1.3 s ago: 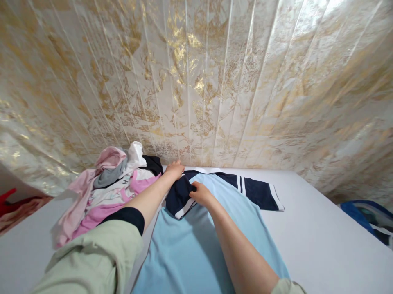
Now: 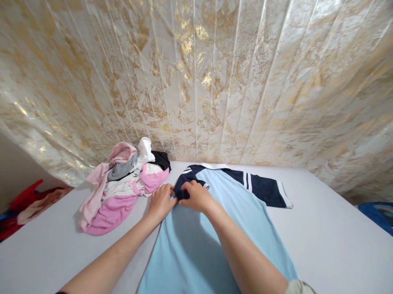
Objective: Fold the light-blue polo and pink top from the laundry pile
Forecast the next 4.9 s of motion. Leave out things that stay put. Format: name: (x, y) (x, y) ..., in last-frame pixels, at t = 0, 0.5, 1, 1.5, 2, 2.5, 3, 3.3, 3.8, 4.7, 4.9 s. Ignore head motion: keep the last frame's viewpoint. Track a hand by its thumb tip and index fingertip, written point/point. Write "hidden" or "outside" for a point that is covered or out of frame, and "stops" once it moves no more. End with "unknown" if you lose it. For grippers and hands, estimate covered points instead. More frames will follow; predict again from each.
light-blue polo with navy sleeves: (212, 224) (210, 223) (212, 222) (212, 220) (208, 218) (216, 223) (216, 224) (217, 224) (215, 224) (211, 219) (211, 214)
left hand: (173, 197)/(174, 192) (168, 195)/(172, 191) (172, 184)/(176, 178) (190, 185)/(192, 178) (195, 182)/(193, 173) (197, 182)/(193, 172) (197, 181)/(193, 171) (197, 182)/(194, 172) (197, 182)/(193, 172) (216, 172)/(216, 172) (238, 169)/(233, 175)
right hand: (183, 202)/(184, 190) (189, 200)/(184, 201) (175, 199)/(179, 186) (196, 190)/(196, 187) (196, 189)/(197, 187) (278, 191)/(288, 194) (278, 189)/(279, 185) (263, 186)/(256, 168) (242, 174)/(244, 167) (234, 191)/(231, 189) (236, 190)/(233, 187)

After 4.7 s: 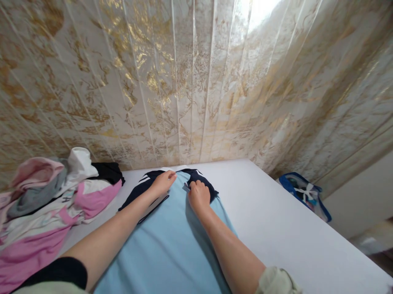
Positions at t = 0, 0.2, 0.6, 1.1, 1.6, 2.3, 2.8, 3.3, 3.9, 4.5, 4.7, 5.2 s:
light-blue polo with navy sleeves: (173, 225) (174, 221) (176, 217) (177, 220) (173, 225) stops
left hand: (175, 176)/(176, 176) (197, 170)/(193, 176) (201, 175)/(202, 174) (186, 166)/(190, 164) (148, 180)/(143, 179) (149, 178)/(147, 177) (147, 174)/(145, 172) (154, 184)/(153, 177) (154, 185)/(153, 178) (154, 185)/(153, 178) (154, 185)/(152, 178) (154, 183)/(150, 176)
right hand: (193, 191)/(192, 189) (195, 189)/(193, 187) (190, 193)/(188, 189) (193, 187)/(197, 178) (190, 188)/(194, 177) (188, 190)/(194, 181) (188, 190)/(194, 181) (189, 192)/(194, 182) (205, 198)/(199, 197) (190, 181)/(193, 172) stops

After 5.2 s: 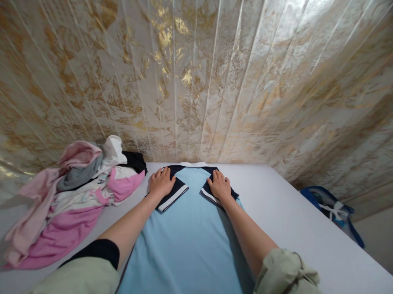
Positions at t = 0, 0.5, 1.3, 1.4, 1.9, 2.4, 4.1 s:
light-blue polo with navy sleeves: (190, 220) (191, 222) (191, 236) (190, 238) (194, 239) (195, 250) (199, 245)
left hand: (174, 176)/(170, 169) (175, 176)/(170, 168) (149, 218)/(147, 213) (147, 223)/(145, 221) (142, 248)/(144, 247) (126, 283)/(133, 280) outside
right hand: (209, 178)/(214, 171) (203, 190)/(210, 179) (205, 204)/(204, 191) (203, 217)/(201, 201) (204, 267)/(197, 237) outside/(173, 271) outside

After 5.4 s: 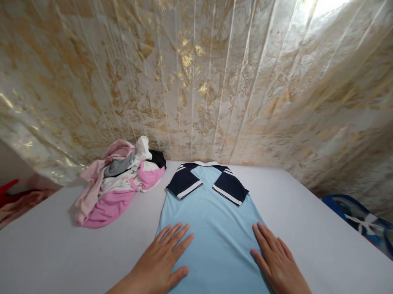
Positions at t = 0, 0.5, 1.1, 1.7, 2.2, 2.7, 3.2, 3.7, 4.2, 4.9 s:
light-blue polo with navy sleeves: (209, 220) (206, 223) (206, 220) (204, 219) (207, 216) (216, 218) (221, 218) (222, 220) stops
left hand: (185, 269)/(194, 237) (180, 231)/(181, 210) (171, 187)/(167, 189) (173, 189)/(172, 189) (182, 211)/(181, 204) (182, 240)/(183, 240) (209, 268)/(217, 250) outside/(227, 283) unknown
right hand: (253, 252)/(252, 228) (243, 219)/(244, 204) (183, 192)/(185, 182) (175, 180)/(176, 188) (186, 183)/(184, 181) (197, 180)/(196, 179) (210, 186)/(209, 184) (208, 186)/(209, 182) (193, 202)/(196, 188) (201, 211)/(202, 198)

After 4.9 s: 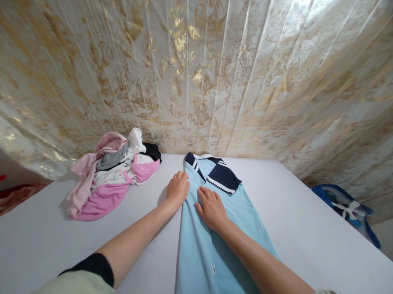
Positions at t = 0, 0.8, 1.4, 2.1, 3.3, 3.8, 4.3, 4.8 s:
light-blue polo with navy sleeves: (218, 211) (218, 214) (218, 215) (219, 214) (206, 210) (206, 210) (206, 214) (207, 217)
left hand: (187, 183)/(188, 181) (180, 213)/(180, 213) (188, 245)/(186, 215) (224, 179)/(226, 180) (209, 175)/(215, 173) (209, 176)/(209, 173) (207, 176)/(208, 175) (209, 184)/(211, 186)
right hand: (196, 202)/(197, 190) (199, 202)/(198, 190) (185, 195)/(185, 181) (272, 223)/(270, 223) (229, 267)/(219, 240) (227, 288)/(213, 252) outside/(222, 289) (248, 275)/(240, 270)

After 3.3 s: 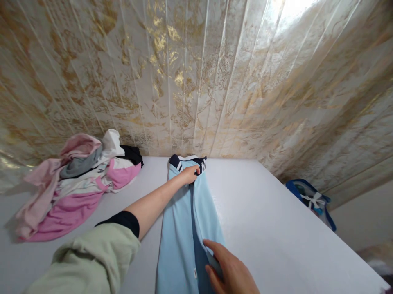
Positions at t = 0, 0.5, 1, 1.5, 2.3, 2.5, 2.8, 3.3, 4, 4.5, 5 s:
light-blue polo with navy sleeves: (190, 214) (190, 214) (190, 218) (191, 221) (190, 217) (191, 222) (191, 223) (184, 239) (182, 245) (180, 242) (182, 221)
left hand: (193, 177)/(199, 175) (193, 178)/(194, 175) (192, 178)/(193, 178) (193, 187)/(195, 189) (209, 212)/(208, 196) (209, 212)/(208, 197) (209, 213)/(208, 198) (206, 230)/(207, 211) outside (185, 196)/(183, 195) (199, 172)/(199, 172)
right hand: (211, 270)/(202, 244) (210, 293)/(197, 256) outside (229, 276)/(222, 272) outside outside outside outside outside (208, 191)/(205, 188) (203, 173)/(197, 167)

